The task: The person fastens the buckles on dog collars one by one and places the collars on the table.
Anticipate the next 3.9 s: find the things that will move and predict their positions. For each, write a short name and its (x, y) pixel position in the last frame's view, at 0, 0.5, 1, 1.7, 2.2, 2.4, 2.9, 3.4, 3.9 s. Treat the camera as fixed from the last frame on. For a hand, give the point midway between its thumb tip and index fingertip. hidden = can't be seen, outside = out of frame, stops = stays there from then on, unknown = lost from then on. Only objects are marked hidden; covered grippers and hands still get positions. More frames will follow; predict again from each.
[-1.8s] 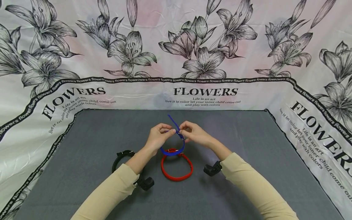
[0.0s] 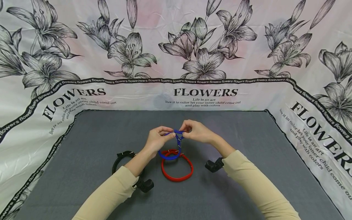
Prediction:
blue dog collar: (170, 147) (171, 147) (172, 146) (174, 148) (175, 144) (178, 145) (189, 151) (206, 157) (217, 161)
left hand: (177, 132) (179, 132) (179, 132) (180, 133) (178, 129) (181, 130) (188, 139) (201, 146) (212, 152)
right hand: (184, 133) (183, 134) (182, 130) (181, 135) (182, 135) (185, 135) (195, 140) (208, 146) (218, 150)

